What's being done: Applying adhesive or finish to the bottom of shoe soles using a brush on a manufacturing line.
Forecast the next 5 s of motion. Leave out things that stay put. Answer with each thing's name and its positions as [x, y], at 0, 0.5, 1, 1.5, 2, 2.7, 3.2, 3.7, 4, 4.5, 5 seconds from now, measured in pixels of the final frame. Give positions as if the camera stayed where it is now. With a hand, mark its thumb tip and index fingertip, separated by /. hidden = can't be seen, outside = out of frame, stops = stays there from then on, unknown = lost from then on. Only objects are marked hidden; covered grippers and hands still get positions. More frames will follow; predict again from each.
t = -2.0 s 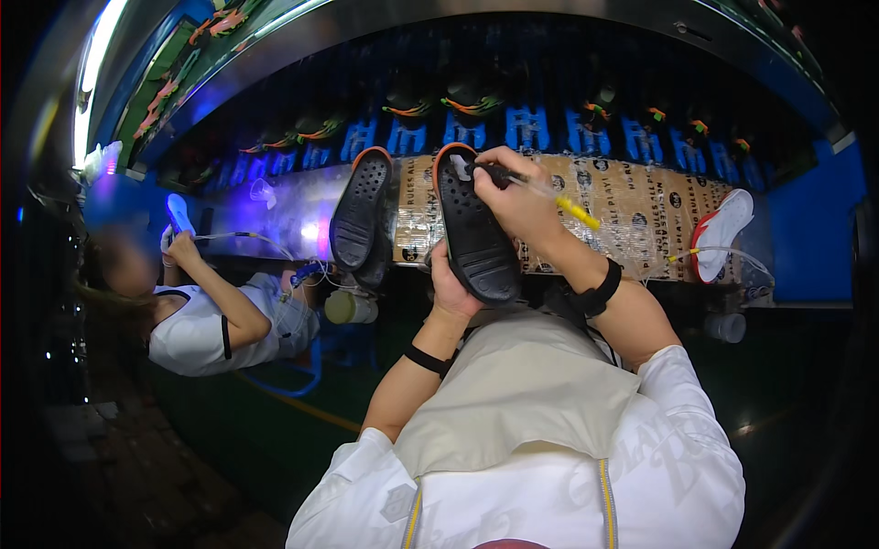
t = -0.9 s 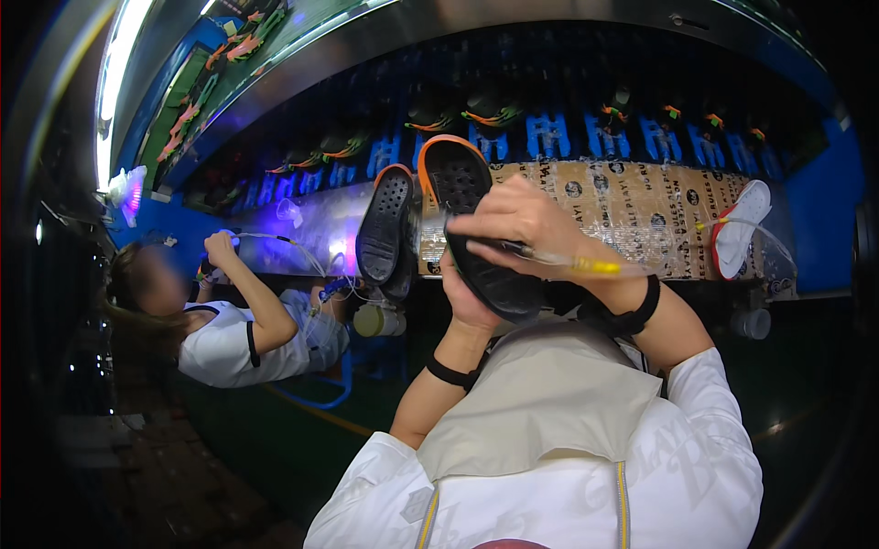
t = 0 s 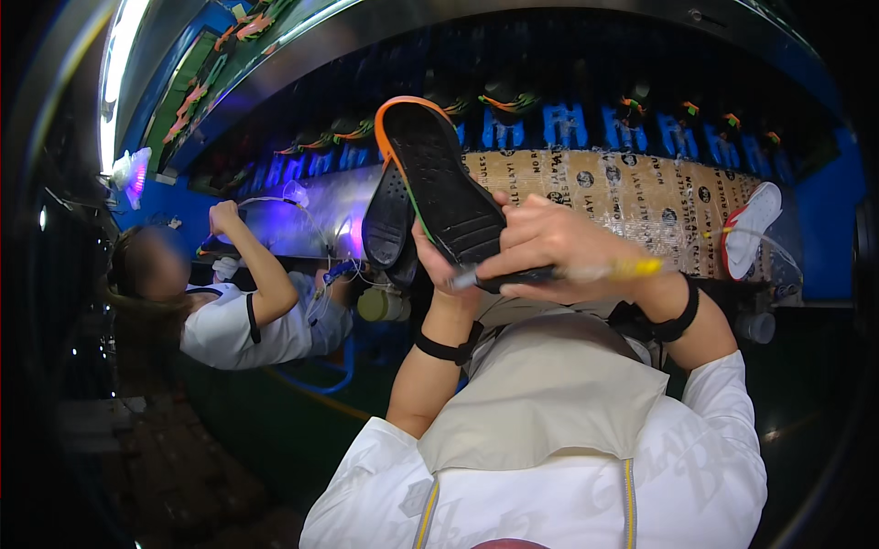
black glue brush with yellow hose connector: [529, 274] [534, 272] [548, 257] [557, 278] [563, 180] [566, 190] [572, 206] [596, 200] [600, 204] [595, 210] [596, 218]
black shoe sole with orange heel and green trim: [446, 194] [419, 174] [456, 149] [498, 161] [504, 190] [488, 195] [466, 194] [431, 220] [422, 225] [400, 225] [400, 225]
black shoe sole with orange heel and green trim: hidden hidden hidden hidden hidden hidden hidden [262, 12] [262, 12] [262, 12] outside
left hand: [416, 211]/[466, 180] [376, 199]/[447, 151] [396, 164]/[483, 144] [440, 154]/[499, 156] [452, 179]/[513, 178] [453, 211]/[495, 188] [448, 218]/[465, 191] [402, 242]/[447, 221] [418, 256]/[448, 241] [418, 278]/[406, 270] [284, 23]/[266, 10]
right hand: [509, 281]/[486, 263] [518, 296]/[493, 277] [537, 293]/[510, 272] [539, 290]/[512, 274] [545, 195]/[534, 181] [544, 208]/[534, 200] [558, 208]/[551, 203] [585, 199]/[582, 189] [588, 203]/[585, 193] [585, 211]/[583, 200] [582, 216]/[580, 204]

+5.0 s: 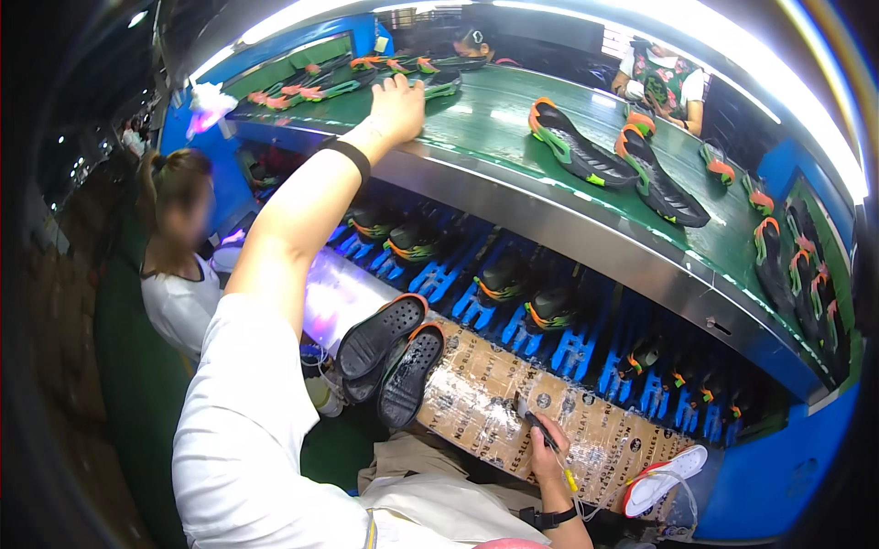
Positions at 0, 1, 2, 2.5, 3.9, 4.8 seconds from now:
black glue brush with yellow hose connector: [544, 434] [541, 419] [491, 397] [501, 402] [440, 463] [463, 451]
black shoe sole with orange heel and green trim: [429, 86] [396, 138] [452, 417] [449, 408] [409, 361] [462, 348]
left hand: [416, 111]/[412, 84] [391, 142]/[388, 139] [421, 375]/[470, 379] [415, 364]/[461, 367] [374, 318]/[446, 342] [429, 273]/[493, 288]
right hand: [534, 428]/[538, 417] [532, 416]/[537, 405] [469, 389]/[472, 378] [470, 408]/[471, 390] [421, 453]/[410, 434] [441, 460]/[428, 435]

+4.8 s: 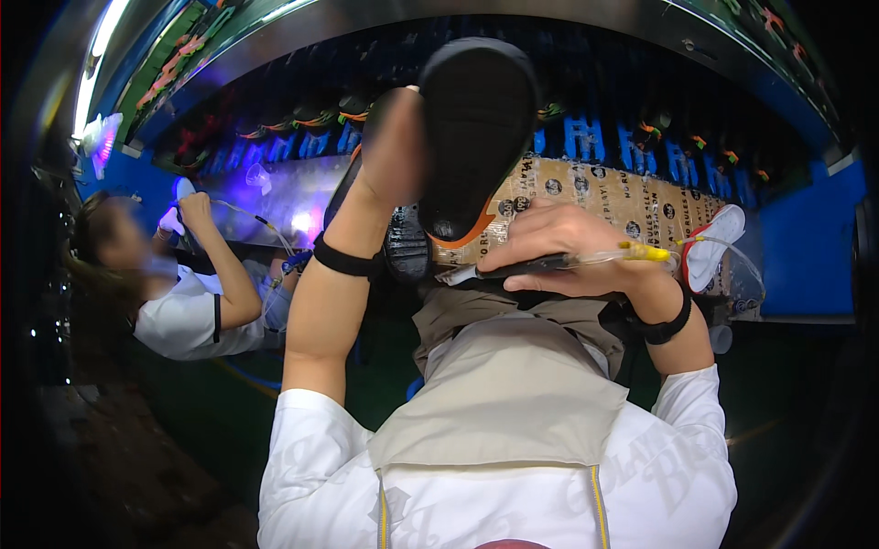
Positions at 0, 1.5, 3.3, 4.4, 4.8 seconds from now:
black glue brush with yellow hose connector: [530, 266] [581, 201] [495, 208] [517, 256] [538, 280]
black shoe sole with orange heel and green trim: [470, 137] [476, 248] [465, 207] [406, 164] [452, 146]
left hand: [388, 83]/[469, 76] [440, 232]/[492, 233] [417, 214]/[468, 189] [358, 177]/[434, 144] [381, 146]/[474, 134]
right hand: [510, 291]/[481, 266] [559, 202]/[554, 194] [477, 213]/[465, 193] [495, 284]/[472, 261] [515, 298]/[492, 278]

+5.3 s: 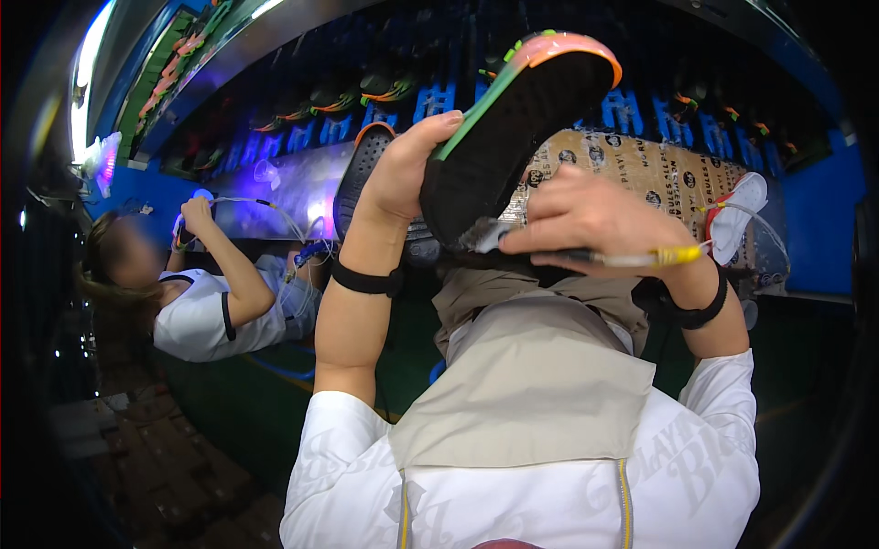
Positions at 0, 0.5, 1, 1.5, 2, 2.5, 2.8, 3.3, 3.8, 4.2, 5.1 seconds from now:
black glue brush with yellow hose connector: [563, 250] [581, 232] [611, 162] [568, 168] [546, 184] [618, 158] [589, 174] [580, 184] stops
black shoe sole with orange heel and green trim: [390, 212] [390, 212] [390, 212] [390, 212] [390, 212] [390, 212] [390, 212] [390, 212] [390, 212] [390, 212] [398, 169]
black shoe sole with orange heel and green trim: [508, 137] [498, 156] [487, 163] [489, 172] [479, 184] [416, 88] outside outside outside stops
left hand: [444, 117]/[497, 124] [456, 129]/[492, 134] [445, 148]/[499, 150] [450, 164]/[509, 158] [440, 180]/[489, 167] [340, 73]/[439, 52] outside outside [413, 35]/[383, 5] [445, 263]/[417, 242] [415, 252]/[384, 221]
right hand: [540, 264]/[511, 249] [555, 239]/[524, 224] [578, 169]/[569, 139] [538, 186]/[528, 157] [517, 204]/[505, 171] [606, 161]/[602, 137] [580, 175]/[579, 153] [572, 184]/[570, 163] stops

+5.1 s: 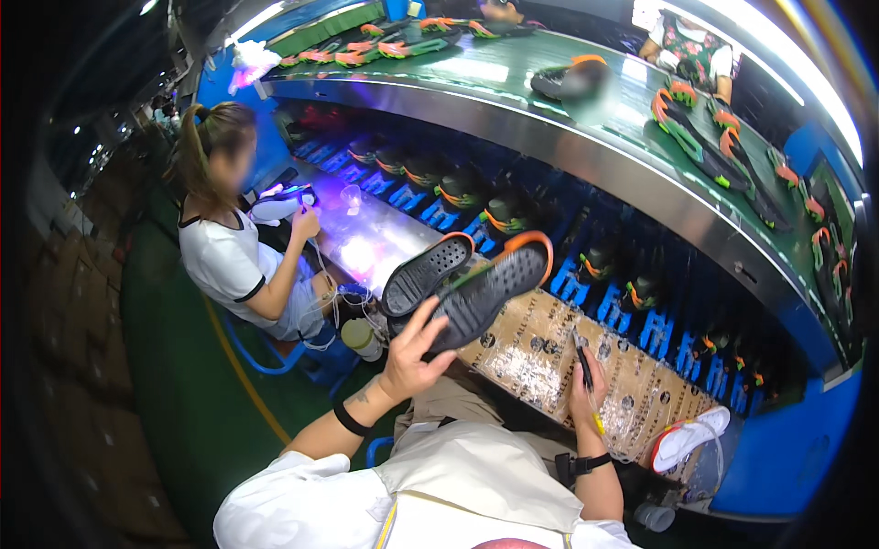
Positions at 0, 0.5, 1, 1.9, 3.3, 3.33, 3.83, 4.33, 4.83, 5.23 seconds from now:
black glue brush with yellow hose connector: [584, 366] [582, 365] [580, 362] [579, 372] [588, 370] [590, 370] [555, 336] [537, 323] [544, 333] [545, 311]
black shoe sole with orange heel and green trim: [483, 294] [512, 306] [486, 45] [516, 59] [516, 59] [516, 59] hidden hidden hidden hidden
black shoe sole with orange heel and green trim: hidden hidden hidden [425, 43] [410, 138] [416, 162] [479, 332] [498, 349] [488, 332] [487, 339]
left hand: [448, 351]/[443, 317] [461, 359]/[462, 322] [471, 82]/[451, 30] [425, 54]/[416, 35] [408, 124]/[415, 122] [413, 147]/[424, 148] [441, 292]/[495, 298] [465, 305]/[511, 309] [456, 288]/[503, 294] [455, 294]/[499, 296]
right hand: [580, 365]/[587, 348] [578, 364]/[585, 347] [576, 362]/[583, 346] [574, 370]/[581, 353] [576, 366]/[578, 355] [578, 366]/[579, 356] [539, 331]/[533, 320] [517, 314]/[515, 301] [520, 330]/[521, 314] [513, 318]/[510, 298]

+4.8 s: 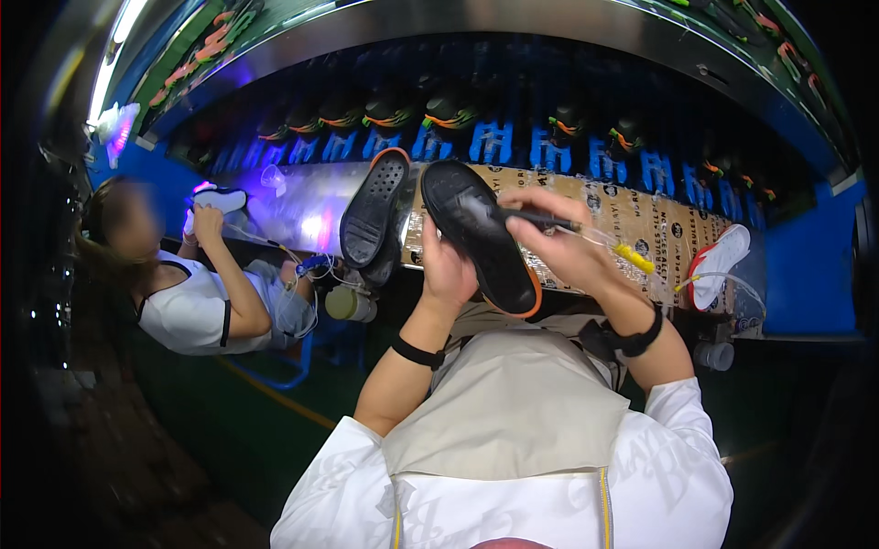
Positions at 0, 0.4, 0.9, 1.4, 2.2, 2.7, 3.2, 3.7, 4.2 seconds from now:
black glue brush with yellow hose connector: [538, 220] [528, 196] [510, 248] [494, 302] [526, 260] [524, 244] [524, 248] [564, 215] [526, 192]
black shoe sole with orange heel and green trim: [479, 239] [481, 247] [455, 234] [405, 203] [458, 148] [519, 168] [461, 161] [459, 264] [486, 239]
left hand: [424, 211]/[475, 193] [425, 217]/[473, 197] [404, 206]/[450, 184] [350, 184]/[424, 155] [384, 92]/[468, 87] [536, 109]/[543, 154] [447, 102]/[479, 132] [408, 248]/[468, 252] [455, 240]/[502, 229]
right hand: [511, 228]/[503, 208] [497, 218]/[485, 197] [494, 264]/[479, 246] [475, 303]/[459, 281] [502, 270]/[475, 250] [502, 251]/[476, 232] [512, 261]/[491, 243] [544, 215]/[539, 208] [497, 187]/[498, 179]

